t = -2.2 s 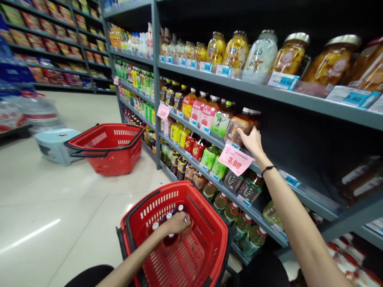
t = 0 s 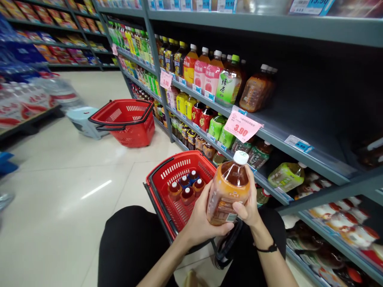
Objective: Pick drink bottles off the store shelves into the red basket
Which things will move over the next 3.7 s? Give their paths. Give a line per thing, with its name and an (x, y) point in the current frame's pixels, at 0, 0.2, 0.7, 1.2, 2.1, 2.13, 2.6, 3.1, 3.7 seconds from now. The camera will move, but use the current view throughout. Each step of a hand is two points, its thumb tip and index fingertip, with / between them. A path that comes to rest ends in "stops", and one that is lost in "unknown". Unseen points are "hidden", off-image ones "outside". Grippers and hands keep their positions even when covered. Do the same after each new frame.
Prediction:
iced tea bottle with orange label: (228, 191) (228, 190) (230, 192) (229, 193) (226, 182) (226, 183) (241, 192) (233, 182) (214, 188)
left hand: (232, 224)/(217, 178) (233, 225)/(217, 179) (234, 228)/(218, 180) (233, 233)/(221, 182) (228, 206)/(207, 174) (228, 206)/(207, 174) (230, 230)/(249, 238) (219, 193)/(224, 170) (211, 197)/(220, 177)
right hand: (233, 202)/(241, 163) (233, 203)/(240, 161) (233, 205)/(239, 163) (228, 209)/(246, 165) (240, 180)/(237, 168) (242, 178)/(237, 167) (261, 176)/(238, 165) (247, 163)/(235, 160) (208, 195)/(216, 178)

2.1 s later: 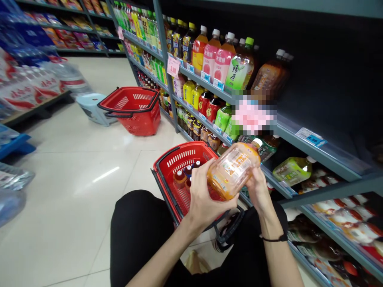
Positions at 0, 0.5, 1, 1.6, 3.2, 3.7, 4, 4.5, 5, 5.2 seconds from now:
iced tea bottle with orange label: (234, 170) (248, 179) (242, 168) (220, 176) (209, 180) (206, 183) (204, 186) (204, 186) hidden hidden
iced tea bottle with orange label: (267, 79) (267, 79) (267, 79) (267, 79) (267, 79) (263, 81) (272, 87) (300, 84) (233, 150) (232, 157)
left hand: (234, 192)/(216, 160) (235, 215)/(255, 222) (229, 178)/(236, 154) (216, 185)/(225, 167) (217, 175)/(215, 174) (209, 184)/(211, 184) unknown
right hand: (250, 166)/(244, 157) (269, 166)/(245, 155) (255, 153)/(243, 150) (213, 183)/(221, 167) (257, 121)/(252, 123) (261, 76)/(278, 73) (270, 81)/(279, 86) (283, 87)/(310, 79) (230, 159)/(245, 130) (225, 172)/(248, 136)

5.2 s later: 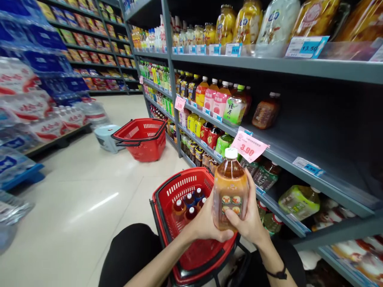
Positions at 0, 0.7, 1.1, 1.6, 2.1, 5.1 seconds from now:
iced tea bottle with orange label: (230, 191) (235, 204) (231, 193) (231, 190) (225, 185) (195, 226)
left hand: (236, 238)/(230, 181) (226, 246)/(230, 188) (230, 228)/(222, 182) (224, 207)/(222, 186) (225, 204)/(216, 187) (197, 219)/(198, 217)
right hand: (224, 209)/(246, 169) (227, 222)/(251, 185) (225, 212)/(250, 179) (233, 196)/(244, 173) (227, 190)/(234, 175) unknown

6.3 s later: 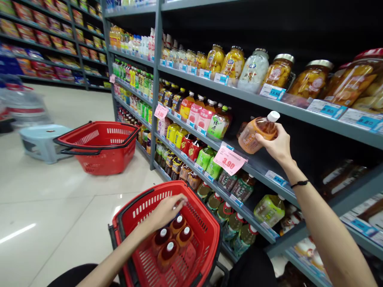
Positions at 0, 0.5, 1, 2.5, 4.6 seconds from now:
iced tea bottle with orange label: (257, 134) (220, 195) (215, 199) (215, 201) (231, 197)
left hand: (184, 202)/(186, 206) (223, 211)/(217, 186) (220, 207)/(210, 192) (219, 220)/(198, 184) (219, 225)/(230, 192)
right hand: (256, 136)/(265, 127) (225, 191)/(227, 176) (224, 191)/(227, 173) (219, 212)/(230, 177) (241, 185)/(221, 184)

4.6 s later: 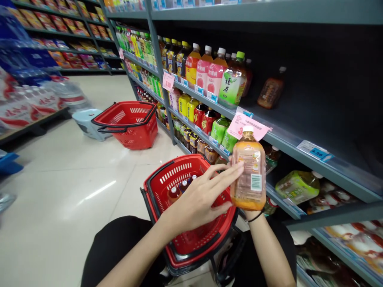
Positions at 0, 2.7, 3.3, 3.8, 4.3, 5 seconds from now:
iced tea bottle with orange label: (248, 171) (211, 213) stops
iced tea bottle with orange label: (271, 91) (271, 91) (272, 94) (273, 97) (284, 91) (226, 171)
right hand: (260, 158)/(235, 156) (277, 85)/(276, 85) unknown

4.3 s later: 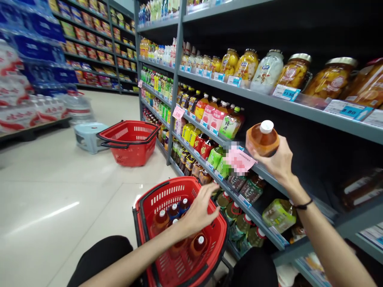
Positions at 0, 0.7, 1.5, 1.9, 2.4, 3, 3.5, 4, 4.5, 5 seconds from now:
iced tea bottle with orange label: (262, 140) (222, 191) (234, 186) (230, 191) (226, 188) (230, 191) (232, 188) (225, 186) (212, 178) (215, 193)
left hand: (218, 206)/(220, 186) (220, 221)/(223, 182) (227, 211)/(225, 184) (225, 215)/(221, 196) (223, 204)/(211, 188) (227, 207)/(211, 189) (226, 205)/(219, 185) (227, 201)/(218, 176) (202, 173)/(204, 177) (206, 212)/(207, 191)
right hand: (253, 151)/(269, 136) (216, 201)/(230, 169) (241, 187)/(241, 172) (237, 198)/(236, 174) (240, 193)/(238, 170) (228, 206)/(238, 172) (239, 185)/(237, 172) (243, 172)/(226, 174) (228, 178)/(228, 172) (221, 188)/(221, 181)

